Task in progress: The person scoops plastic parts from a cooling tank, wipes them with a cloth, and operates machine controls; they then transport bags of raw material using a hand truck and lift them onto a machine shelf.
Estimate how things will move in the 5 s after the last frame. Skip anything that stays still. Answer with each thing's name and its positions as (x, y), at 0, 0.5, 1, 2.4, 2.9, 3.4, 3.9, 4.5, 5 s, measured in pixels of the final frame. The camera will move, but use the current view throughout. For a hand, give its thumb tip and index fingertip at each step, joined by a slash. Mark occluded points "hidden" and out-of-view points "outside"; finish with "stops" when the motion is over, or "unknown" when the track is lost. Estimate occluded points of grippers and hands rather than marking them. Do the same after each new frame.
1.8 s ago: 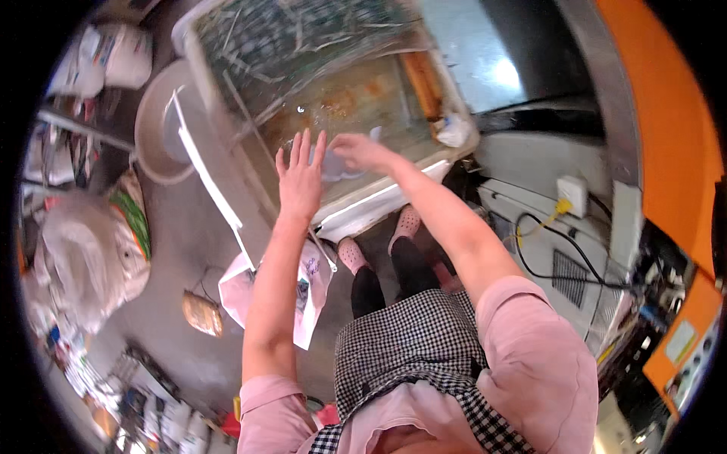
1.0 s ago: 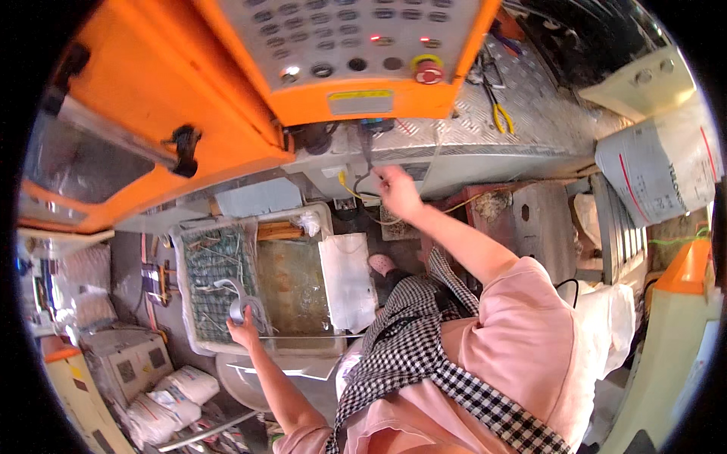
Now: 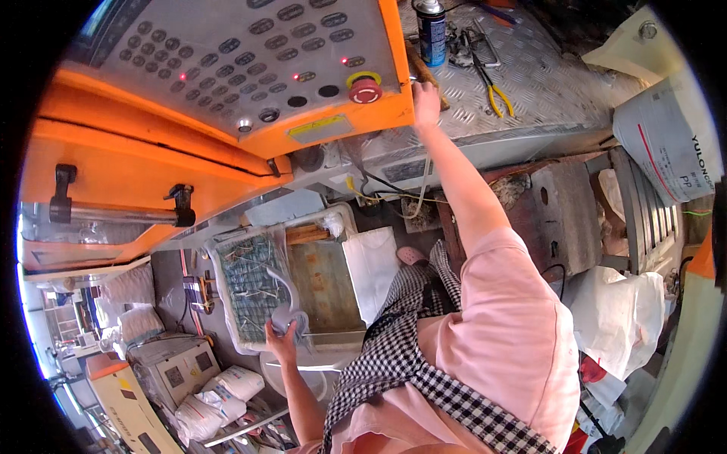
gray plastic part with curved handle: (285, 310) (319, 280) (348, 269) (346, 276) (345, 282) (339, 276) (337, 319) (316, 287) (316, 287)
small white cloth: hidden (422, 132) (383, 208) (386, 209) (376, 210) hidden hidden hidden hidden
long metal rod: (324, 333) (324, 333) (324, 333) (324, 333) (324, 333) (324, 333) (324, 333) (324, 333) (339, 334)
left hand: (293, 324)/(271, 320) (322, 300)/(299, 280) (347, 291)/(329, 258) (328, 288)/(327, 266) (326, 295)/(334, 266) (319, 287)/(329, 277) (330, 322)/(341, 322) (339, 302)/(339, 314) (386, 324)/(391, 327)
right hand: (409, 97)/(413, 88) (425, 140)/(428, 127) (401, 212)/(386, 206) (393, 210)/(381, 200) (400, 211)/(380, 206) (420, 114)/(410, 103) (372, 236)/(366, 228) (383, 276)/(378, 273) (383, 290)/(378, 290)

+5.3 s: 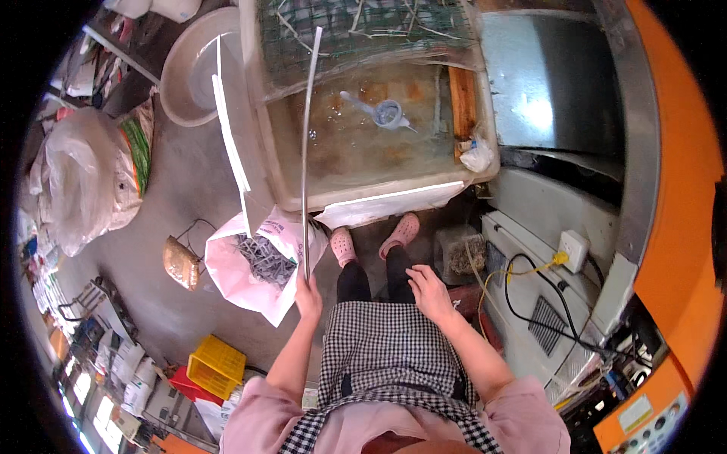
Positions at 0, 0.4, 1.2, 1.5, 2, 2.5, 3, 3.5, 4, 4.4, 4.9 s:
gray plastic part with curved handle: (386, 112) (387, 113) (402, 86) (406, 74) (402, 66) hidden hidden hidden hidden hidden hidden
long metal rod: (304, 153) (339, 206) (368, 155) (355, 150) (379, 159) (372, 115) (363, 137) (353, 128) (302, 185) (300, 169) (306, 199)
left hand: (311, 275)/(307, 275) (297, 312)/(290, 311) (363, 224)/(358, 226) (352, 229)/(344, 230) (358, 244)/(351, 244) (363, 171)/(355, 173) (350, 222)/(342, 224) (345, 203)/(338, 205) (306, 295)/(301, 293) (320, 265)/(313, 251) (304, 393)/(301, 393)
right hand: (413, 282)/(412, 271) (434, 291)/(433, 280) (453, 280)/(453, 263) (455, 286)/(455, 270) (457, 281)/(457, 266) (449, 276)/(449, 260) (442, 286)/(442, 270) (441, 275)/(439, 260) (429, 285)/(426, 273) (418, 298)/(413, 285) (369, 249)/(363, 234)

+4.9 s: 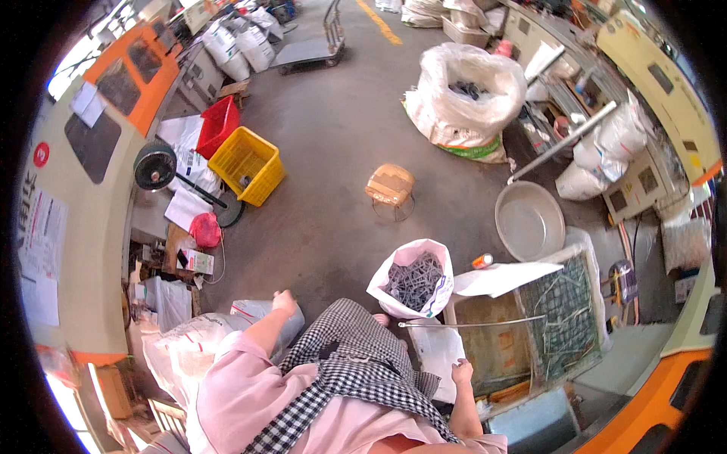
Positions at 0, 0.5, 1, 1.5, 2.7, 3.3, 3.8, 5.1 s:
gray platform hand truck: (307, 51) (307, 51) (307, 51) (307, 51) (307, 51) (311, 16) (289, 27) (296, 3)
left hand: (293, 304)/(288, 298) (275, 279)/(272, 274) (273, 167)/(271, 167) (252, 153)/(248, 158) (341, 7)/(336, 10) (312, 32)/(311, 30) (270, 49)/(272, 47) (276, 18)/(277, 17)
right hand: (452, 365)/(458, 360) (418, 301)/(429, 299) (393, 205)/(401, 220) (370, 86)/(379, 85) (390, 33)/(392, 34) (344, 16)/(338, 14) (310, 34)/(304, 34) (299, 9)/(300, 8)

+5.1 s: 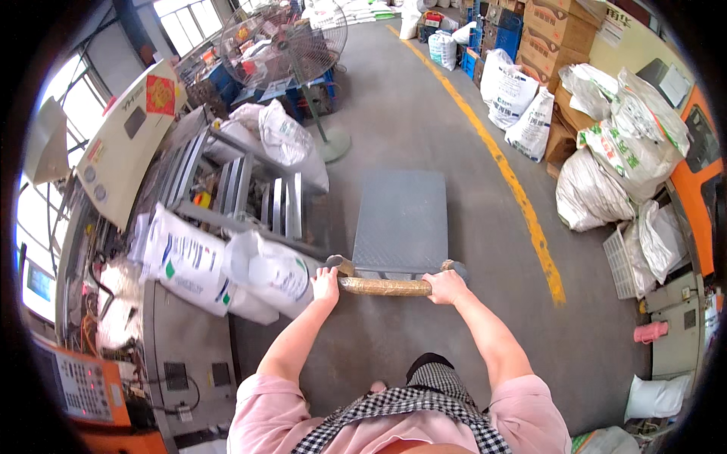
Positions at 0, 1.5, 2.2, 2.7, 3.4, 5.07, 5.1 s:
gray platform hand truck: (402, 224) (391, 52) (380, 33) (367, 26) (351, 23) (328, 26) (328, 26)
left hand: (331, 282)/(334, 274) (368, 55)/(368, 55) (374, 34)/(374, 34) (368, 25)/(367, 25) (354, 22)/(353, 21) (307, 35)/(307, 37) (308, 36)/(307, 37)
right hand: (428, 294)/(427, 281) (409, 50)/(407, 50) (401, 28)/(400, 27) (384, 19)/(386, 18) (367, 16)/(368, 14) (333, 21)/(332, 23) (330, 23)/(329, 24)

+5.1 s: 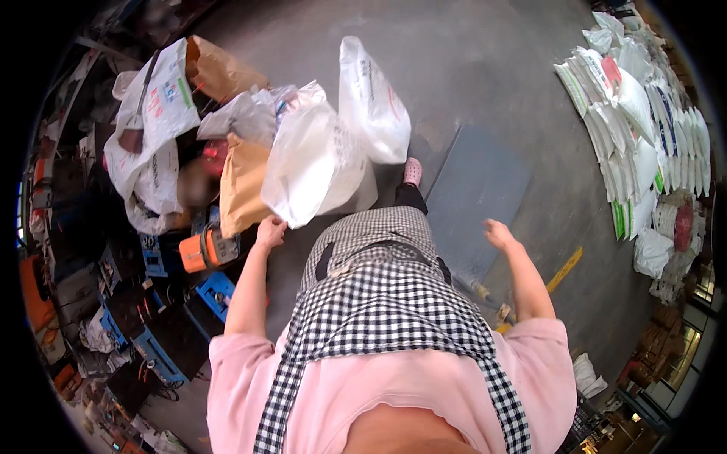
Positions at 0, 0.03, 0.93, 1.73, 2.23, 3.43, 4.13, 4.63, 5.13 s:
white sack with red stripe and black lettering: (373, 104) (373, 104) (365, 105) (377, 120) (385, 115) (491, 222) (482, 258) stops
open white sack of pellets: (316, 165) (313, 162) (315, 174) (315, 174) (315, 174) (315, 174) (309, 173) (322, 165) (358, 159)
left hand: (287, 224)/(283, 226) (290, 222)/(286, 224) (365, 148)/(369, 164) (407, 155)/(411, 165) (414, 155)/(418, 159) (544, 261)/(539, 263) (324, 205)/(330, 216) (342, 181)/(351, 183) (401, 165)/(398, 165)
right hand: (485, 234)/(484, 224) (479, 223)/(478, 212) (387, 72)/(376, 60) (363, 63)/(356, 59) (382, 69)/(373, 65) (485, 175)/(479, 181) (293, 128)/(276, 124) (314, 134)/(308, 120) (322, 112)/(319, 109)

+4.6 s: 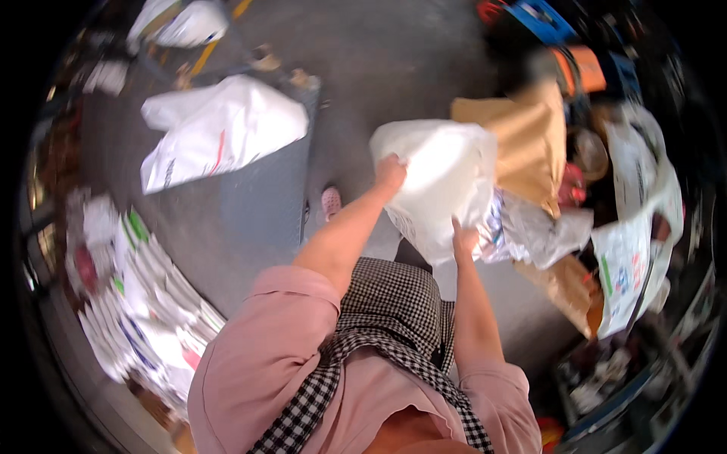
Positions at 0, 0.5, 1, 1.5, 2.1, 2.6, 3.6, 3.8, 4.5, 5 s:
gray platform hand truck: (244, 187) (244, 187) (244, 187) (244, 187) (244, 187) (248, 100) outside outside outside hidden
white sack with red stripe and black lettering: (225, 131) (225, 131) (225, 131) (225, 131) (225, 131) (240, 105) outside outside hidden hidden
open white sack of pellets: (437, 182) (392, 196) (197, 237) (201, 211) (138, 172) (218, 116) hidden hidden hidden hidden
left hand: (407, 164)/(397, 163) (340, 197)/(344, 196) (190, 273)/(191, 263) (196, 234)/(190, 229) (183, 36)/(175, 48) (193, 47)/(197, 56) outside outside unknown
right hand: (452, 219)/(462, 235) (445, 248)/(449, 251) (274, 229)/(283, 224) (234, 208)/(248, 201) (308, 18)/(313, 18) outside unknown

